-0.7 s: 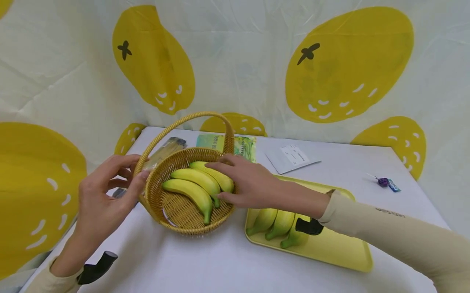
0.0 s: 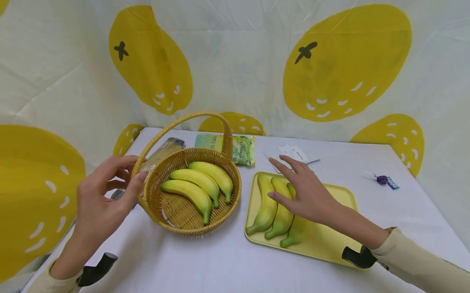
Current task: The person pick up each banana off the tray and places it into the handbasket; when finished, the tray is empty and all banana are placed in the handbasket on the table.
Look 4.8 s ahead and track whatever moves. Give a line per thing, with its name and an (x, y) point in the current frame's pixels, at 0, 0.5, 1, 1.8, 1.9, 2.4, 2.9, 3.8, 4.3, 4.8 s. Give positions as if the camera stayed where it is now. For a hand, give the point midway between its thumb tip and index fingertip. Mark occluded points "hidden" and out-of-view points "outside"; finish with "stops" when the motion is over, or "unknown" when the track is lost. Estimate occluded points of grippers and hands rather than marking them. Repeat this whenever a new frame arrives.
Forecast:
yellow banana: (300, 223) (300, 223) (300, 223) (309, 207) (310, 207) (312, 206) (312, 206) (312, 195) (306, 187) (291, 183)
right hand: (274, 177) (295, 190) (299, 199) (304, 199) (305, 198) (306, 197) (306, 196) (307, 187) (300, 180) (282, 176)

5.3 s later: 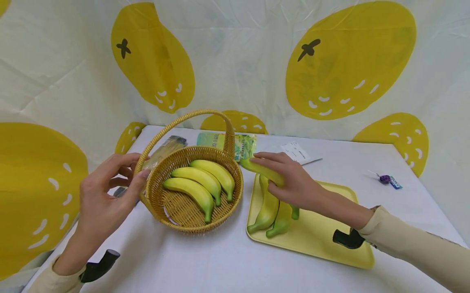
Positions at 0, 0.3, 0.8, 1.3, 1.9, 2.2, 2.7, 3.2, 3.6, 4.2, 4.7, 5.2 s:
yellow banana: (276, 177) (263, 176) (241, 173) (213, 178) (190, 191) (185, 196) (186, 196) (191, 198) stops
right hand: (266, 171) (253, 170) (229, 169) (203, 173) (179, 188) (173, 195) (175, 193) (196, 186) (217, 181) (259, 184) (281, 191) (285, 196)

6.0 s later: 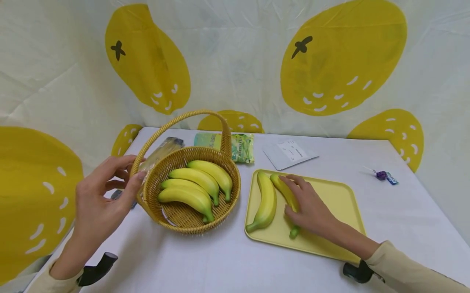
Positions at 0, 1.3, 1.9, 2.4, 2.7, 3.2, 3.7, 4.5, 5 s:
yellow banana: (291, 200) (297, 192) (300, 188) (303, 183) (302, 181) (298, 177) (286, 173) (253, 167) (231, 166)
right hand: (288, 192) (292, 186) (296, 182) (298, 177) (295, 175) (289, 170) (277, 167) (243, 162) (222, 162)

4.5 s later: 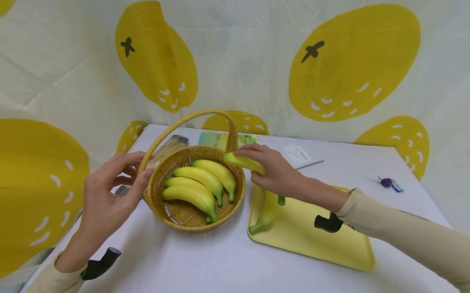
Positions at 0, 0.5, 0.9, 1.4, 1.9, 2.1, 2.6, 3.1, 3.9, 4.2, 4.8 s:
yellow banana: (259, 168) (237, 166) (223, 163) (213, 165) (210, 168) (209, 166) (213, 165) stops
yellow banana: (271, 206) (271, 206) (271, 206) (271, 206) (271, 206) (271, 206) (271, 206) (271, 206) (271, 206) (271, 206) (277, 196)
right hand: (249, 163) (228, 162) (216, 159) (206, 160) (202, 162) (203, 160) (225, 162) (262, 166) (266, 189) (263, 192) (270, 190)

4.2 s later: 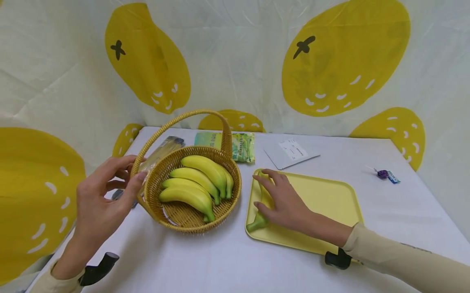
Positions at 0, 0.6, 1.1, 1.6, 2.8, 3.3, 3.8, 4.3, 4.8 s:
yellow banana: (267, 200) (271, 199) (278, 194) (281, 190) (283, 186) (285, 176) (279, 172) (260, 168) (239, 165)
right hand: (259, 191) (267, 189) (275, 187) (276, 183) (277, 179) (278, 169) (268, 165) (248, 162) (227, 159)

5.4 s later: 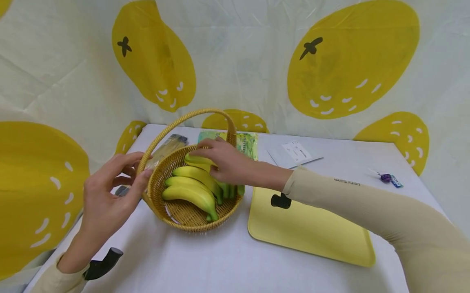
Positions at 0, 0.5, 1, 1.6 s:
yellow banana: (218, 164) (202, 171) (198, 176) (198, 177)
right hand: (207, 160) (189, 167) (186, 171) (191, 173)

